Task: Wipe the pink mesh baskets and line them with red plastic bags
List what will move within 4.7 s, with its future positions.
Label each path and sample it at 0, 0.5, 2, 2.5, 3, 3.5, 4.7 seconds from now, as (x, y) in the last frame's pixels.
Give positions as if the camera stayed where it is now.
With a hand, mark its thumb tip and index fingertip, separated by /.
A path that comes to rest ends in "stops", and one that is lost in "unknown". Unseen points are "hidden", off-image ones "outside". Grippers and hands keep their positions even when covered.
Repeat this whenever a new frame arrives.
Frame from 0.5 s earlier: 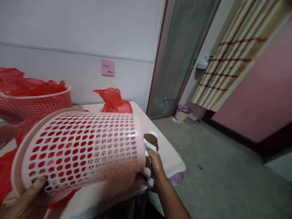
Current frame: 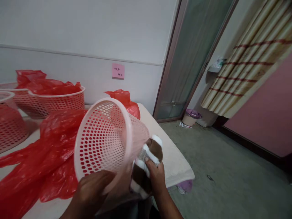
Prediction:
pink mesh basket: (111, 139) (133, 148) (175, 181) (146, 159) (140, 161) (119, 150) (91, 135)
brown and white striped cloth: hidden hidden hidden (125, 174) (147, 163) (126, 194) hidden
left hand: (109, 183)/(113, 178) (141, 194)/(143, 189) outside/(168, 212) (114, 171)/(115, 157) (114, 177)/(120, 164) (88, 158)/(86, 150) (66, 149)/(68, 144)

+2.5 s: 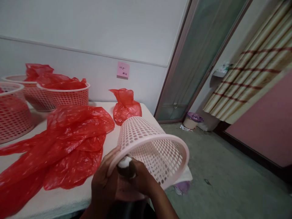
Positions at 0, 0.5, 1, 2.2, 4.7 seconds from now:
pink mesh basket: (148, 155) (144, 156) (123, 145) (96, 129) (133, 105)
brown and white striped cloth: (126, 168) (147, 161) (127, 187) hidden (131, 155)
left hand: (117, 165)/(118, 152) (116, 171)/(123, 159) (93, 151)/(90, 143) (72, 141)/(74, 136) (128, 133)/(128, 133)
right hand: (123, 171)/(118, 164) (151, 146)/(151, 144) (128, 192)/(123, 169) unknown

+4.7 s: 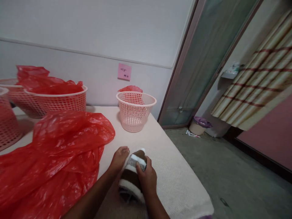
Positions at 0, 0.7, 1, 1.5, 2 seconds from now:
brown and white striped cloth: (133, 176) (126, 174) (125, 173) (114, 170) (103, 173)
left hand: (129, 147)/(129, 146) (115, 199)/(115, 183) (90, 193)/(88, 184) (49, 189)/(55, 188) (34, 182)/(52, 169)
right hand: (139, 162)/(144, 156) (130, 160)/(136, 155) (130, 156)/(138, 154) (118, 157)/(127, 152) (107, 159)/(112, 151)

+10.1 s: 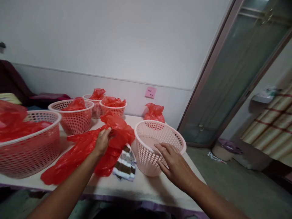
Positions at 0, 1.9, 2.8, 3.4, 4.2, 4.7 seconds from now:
pink mesh basket: (157, 148) (163, 155) (163, 155) (163, 155) (168, 160) (171, 155)
red plastic bag: (118, 131) (115, 118) (167, 110) (159, 139) (158, 138) (159, 147)
left hand: (110, 128)/(113, 131) (103, 91)/(106, 91) (126, 80)/(131, 79) (140, 131)/(134, 133) (155, 154)/(151, 157) (161, 129)/(163, 121)

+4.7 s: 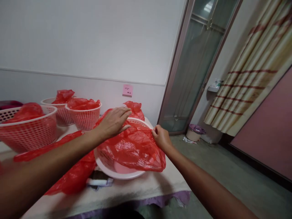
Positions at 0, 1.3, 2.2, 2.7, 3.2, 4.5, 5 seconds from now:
pink mesh basket: (122, 155) (129, 152) (129, 149) (129, 150) (129, 151) (130, 154) (133, 156)
red plastic bag: (130, 145) (134, 144) (134, 138) (135, 135) (136, 135) (133, 152) (132, 160)
left hand: (129, 126)/(131, 118) (127, 130)/(125, 129) (131, 135)/(133, 126) (124, 147)/(129, 142) unknown
right hand: (153, 130)/(153, 133) (149, 136)/(148, 137) (145, 127)/(144, 128) (149, 128)/(151, 127) (150, 129)/(151, 129) (151, 129)/(153, 133) (150, 129)/(152, 132)

